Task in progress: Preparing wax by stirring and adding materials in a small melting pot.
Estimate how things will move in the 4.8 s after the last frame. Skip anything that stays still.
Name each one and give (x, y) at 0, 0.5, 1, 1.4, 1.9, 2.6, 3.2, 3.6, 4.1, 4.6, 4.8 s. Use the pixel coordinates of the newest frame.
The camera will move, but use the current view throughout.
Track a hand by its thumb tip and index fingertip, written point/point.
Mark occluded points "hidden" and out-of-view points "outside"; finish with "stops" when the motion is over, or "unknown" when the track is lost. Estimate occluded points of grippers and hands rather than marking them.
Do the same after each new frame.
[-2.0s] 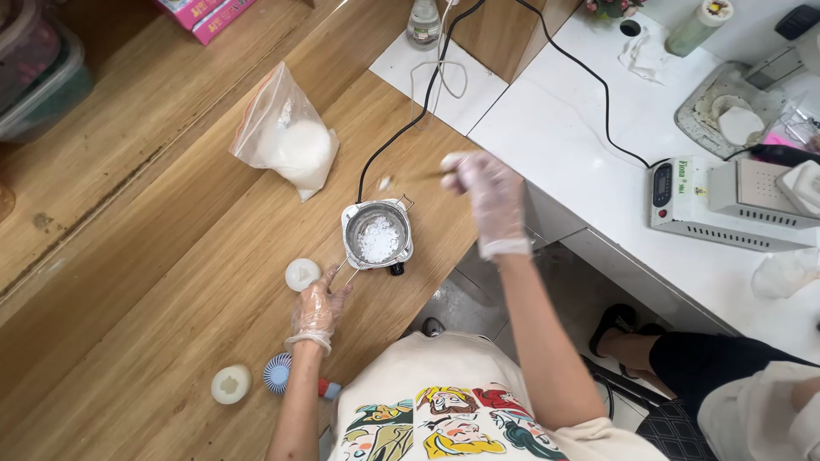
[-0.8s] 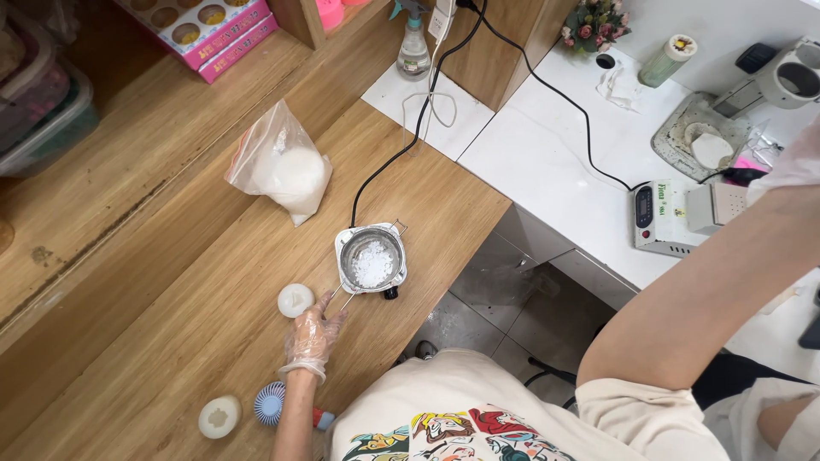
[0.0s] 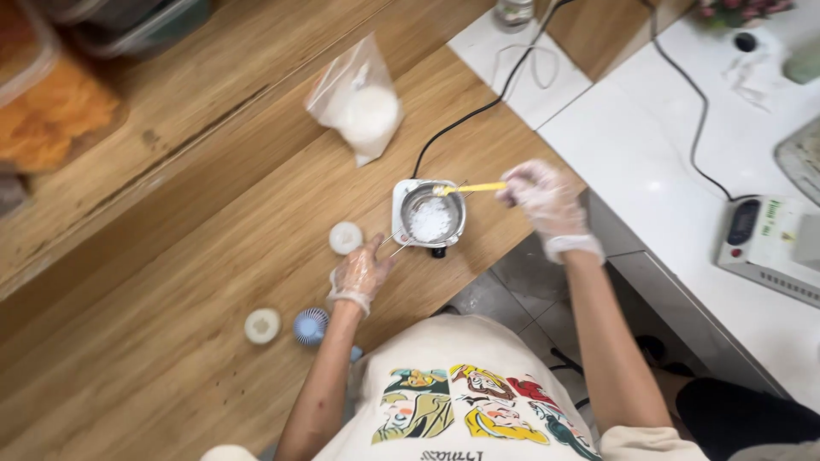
small gold spoon: (471, 188) (453, 188) (448, 209) (451, 207) (450, 204) (454, 204) (443, 204) (449, 194) (441, 224) (444, 204) (454, 192)
right hand: (513, 178)/(508, 175) (466, 202)/(465, 196) (467, 212)/(463, 208) (466, 212)/(464, 207) (465, 208)/(462, 203) (468, 207)/(465, 202) (454, 207)/(452, 203) (461, 200)/(457, 196) (448, 225)/(447, 223) (456, 211)/(453, 207) (468, 199)/(466, 193)

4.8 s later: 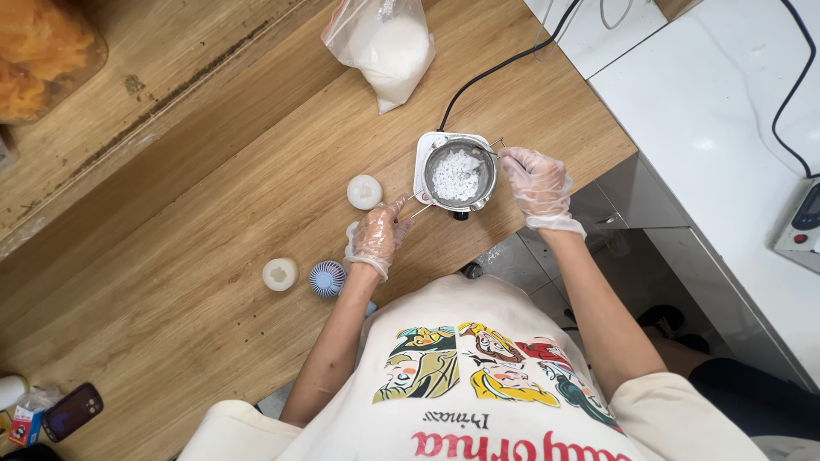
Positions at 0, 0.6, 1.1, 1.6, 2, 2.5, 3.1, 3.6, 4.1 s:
small gold spoon: (489, 152) (479, 185) (476, 176) (472, 177) (480, 181) (481, 179) (484, 175) (494, 166) (476, 164)
right hand: (505, 161)/(503, 155) (499, 181)/(495, 177) (497, 174)/(493, 171) (496, 169)/(492, 168) (508, 170)/(503, 169) (506, 166)/(502, 169) (506, 166)/(503, 168) (520, 161)/(517, 160) (497, 166)/(492, 160)

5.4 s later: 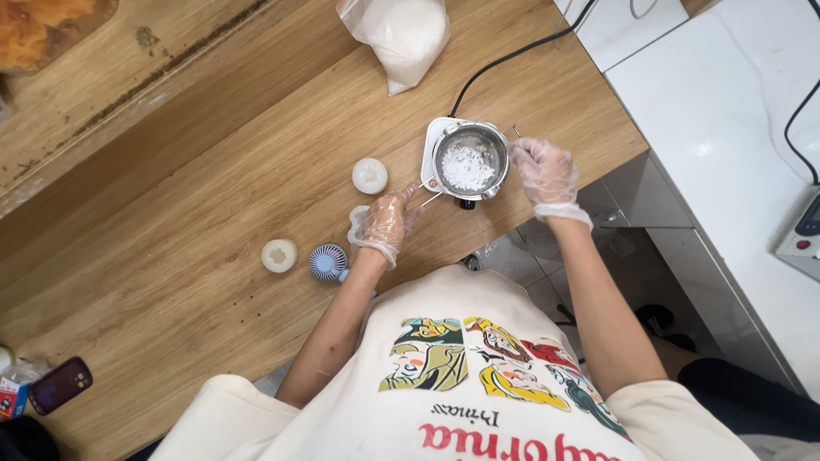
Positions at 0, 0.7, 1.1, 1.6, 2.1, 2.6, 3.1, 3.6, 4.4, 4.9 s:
small gold spoon: (500, 145) (494, 161) (483, 156) (467, 165) (471, 158) (480, 149) (479, 149) (487, 163) (501, 149) (501, 146)
right hand: (517, 151)/(511, 154) (517, 157)/(512, 159) (502, 157)/(495, 155) (489, 170)/(481, 168) (491, 168)/(485, 164) (501, 148)/(493, 150) (506, 144)/(499, 145) (504, 163)/(500, 163) (524, 149)/(518, 148) (513, 153)/(510, 150)

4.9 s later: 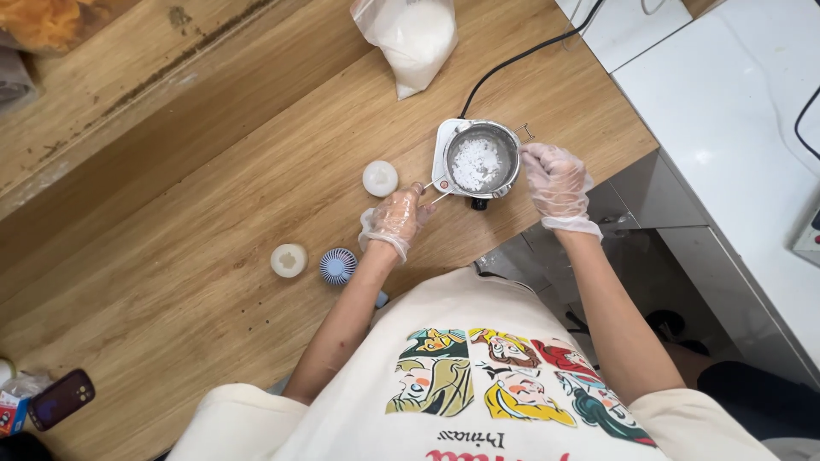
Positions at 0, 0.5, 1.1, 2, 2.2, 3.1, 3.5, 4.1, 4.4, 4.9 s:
small gold spoon: (511, 149) (496, 165) (486, 159) (495, 173) (499, 158) (488, 155) (506, 163) (505, 158) (501, 157) (506, 151)
right hand: (523, 156)/(520, 152) (525, 162)/(518, 163) (509, 151)/(500, 153) (525, 166)/(517, 167) (527, 160)/(519, 159) (512, 155)/(505, 156) (524, 161)/(517, 164) (523, 159)/(521, 161) (519, 158)/(511, 160) (522, 159)/(518, 156)

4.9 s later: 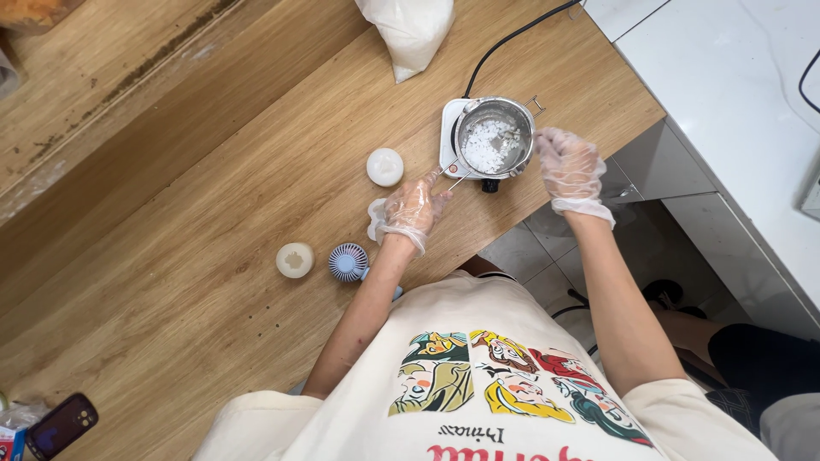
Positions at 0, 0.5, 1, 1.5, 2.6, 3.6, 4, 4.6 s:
small gold spoon: (521, 134) (521, 139) (518, 138) (499, 136) (498, 119) (486, 128) (476, 125) (487, 122)
left hand: (450, 194)/(438, 169) (451, 195)/(438, 169) (447, 191)/(431, 166) (432, 202)/(398, 167) (414, 204)/(396, 180) (424, 197)/(437, 207) (417, 192)/(433, 201) (411, 187)/(423, 193)
right hand: (538, 141)/(534, 139) (541, 144)/(535, 141) (539, 146)/(533, 141) (523, 146)/(519, 140) (517, 131)/(513, 128) (500, 138)/(496, 133) (498, 141)/(494, 135) (503, 138)/(500, 132)

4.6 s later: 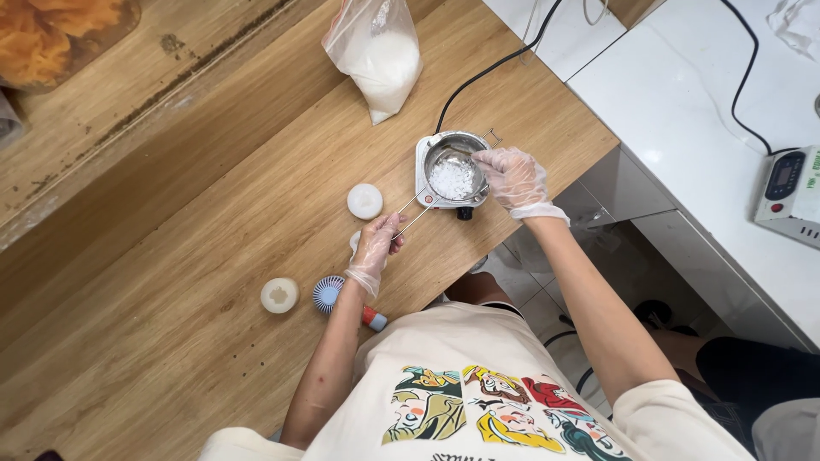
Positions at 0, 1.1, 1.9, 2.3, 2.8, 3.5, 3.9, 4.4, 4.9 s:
small gold spoon: (463, 154) (478, 172) (464, 179) (473, 174) (470, 174) (476, 171) (480, 163) (470, 164) (488, 178)
left hand: (396, 216)/(408, 222) (425, 205)/(414, 185) (427, 219)/(417, 197) (426, 218)/(416, 199) (427, 220)/(416, 203) (426, 226)/(411, 205) (423, 234)/(391, 188) (416, 230)/(409, 203) (419, 228)/(410, 206)
right hand: (478, 167)/(475, 162) (496, 176)/(493, 175) (487, 174)/(481, 175) (494, 169)/(488, 170) (490, 163)/(485, 167) (499, 162)/(493, 162) (493, 164)/(488, 161) (485, 177)/(482, 172) (495, 175)/(490, 173)

